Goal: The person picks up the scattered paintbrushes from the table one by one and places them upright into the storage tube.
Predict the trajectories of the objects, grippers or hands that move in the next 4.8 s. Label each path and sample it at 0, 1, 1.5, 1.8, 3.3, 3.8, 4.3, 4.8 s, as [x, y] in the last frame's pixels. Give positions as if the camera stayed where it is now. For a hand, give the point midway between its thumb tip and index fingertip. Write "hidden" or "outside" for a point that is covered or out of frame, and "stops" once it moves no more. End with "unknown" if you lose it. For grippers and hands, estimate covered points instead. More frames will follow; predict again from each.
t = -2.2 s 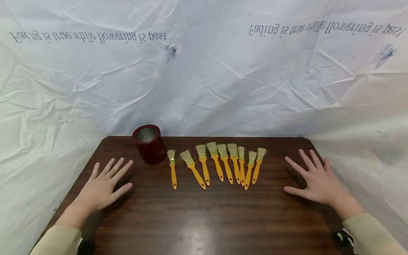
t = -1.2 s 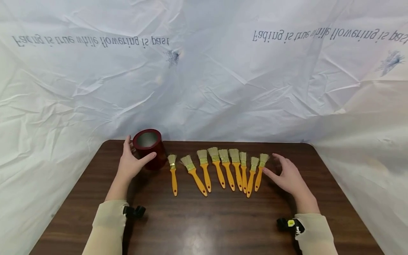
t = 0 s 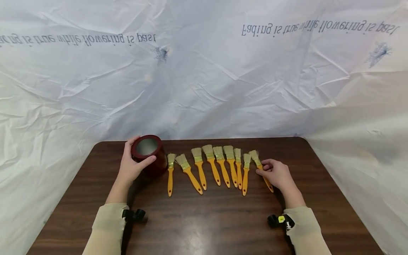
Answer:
dark red storage tube: [150, 155] [158, 158] stops
narrow yellow-handled paintbrush: [261, 169] [251, 150] [209, 116] [183, 113] [155, 151] stops
narrow yellow-handled paintbrush: [246, 172] [246, 172] [246, 172] [246, 172] [246, 172] [246, 172] [246, 172] [254, 179]
left hand: [145, 147] [155, 150] [155, 149] [155, 150] [155, 150] [156, 149] [155, 152] [155, 153]
right hand: [262, 169] [251, 149] [208, 115] [181, 113] [168, 145] [198, 140] [240, 153] [250, 163]

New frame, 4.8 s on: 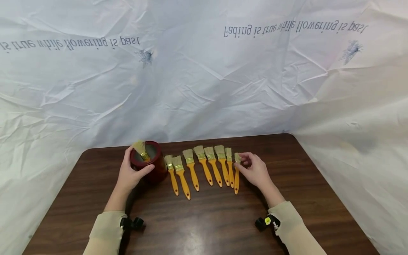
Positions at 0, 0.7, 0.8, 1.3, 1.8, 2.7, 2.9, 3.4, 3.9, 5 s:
narrow yellow-handled paintbrush: [237, 172] [243, 169] [244, 169] [246, 167] [249, 167] [241, 151] [229, 141] [194, 109] [152, 135] [137, 156]
right hand: [240, 161] [243, 165] [244, 165] [247, 167] [249, 166] [241, 148] [230, 137] [192, 109] [151, 133] [181, 140]

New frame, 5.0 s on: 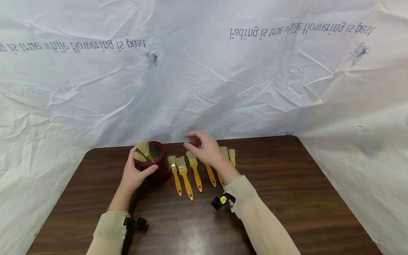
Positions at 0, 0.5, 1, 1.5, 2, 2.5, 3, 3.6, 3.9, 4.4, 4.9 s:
narrow yellow-handled paintbrush: [233, 161] [233, 161] [234, 168] [239, 166] [242, 163] [243, 158] [229, 148] [179, 119] [161, 124] [155, 145] [155, 148]
right hand: [185, 141] [228, 151] [237, 159] [239, 163] [242, 162] [245, 155] [230, 143] [180, 115] [162, 121] [156, 145] [160, 144]

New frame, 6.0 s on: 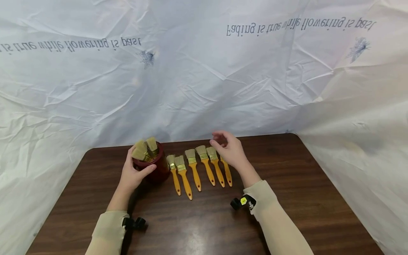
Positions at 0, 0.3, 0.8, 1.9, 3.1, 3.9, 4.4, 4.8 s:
wide yellow-handled paintbrush: [226, 166] [226, 166] [226, 164] [230, 159] [210, 134] [151, 133] [152, 142] [143, 149]
right hand: [212, 138] [221, 147] [227, 160] [230, 159] [209, 130] [152, 129] [152, 141] [149, 138]

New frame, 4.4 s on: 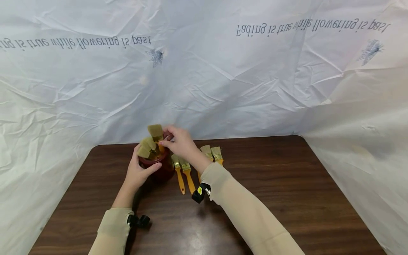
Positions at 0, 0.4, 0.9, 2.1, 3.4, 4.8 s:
wide yellow-handled paintbrush: [159, 141] [150, 147] stops
wide yellow-handled paintbrush: [219, 159] [219, 159] [219, 159] [222, 165] [225, 165] [209, 133]
right hand: [159, 139] [155, 136] [164, 139] [222, 159] [223, 161] [206, 131]

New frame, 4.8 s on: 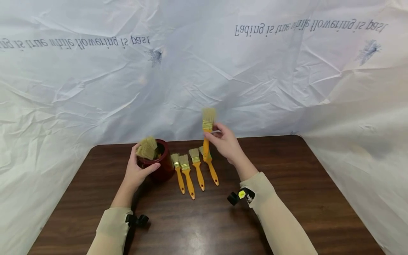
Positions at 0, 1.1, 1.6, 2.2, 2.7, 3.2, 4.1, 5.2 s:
wide yellow-handled paintbrush: [208, 133] [155, 146] stops
wide yellow-handled paintbrush: [210, 165] [210, 165] [210, 165] [210, 165] [216, 166] [211, 161] [214, 158] [206, 155]
right hand: [205, 131] [157, 141] [166, 139] [196, 136] [209, 153] [209, 156] [213, 155] [200, 138]

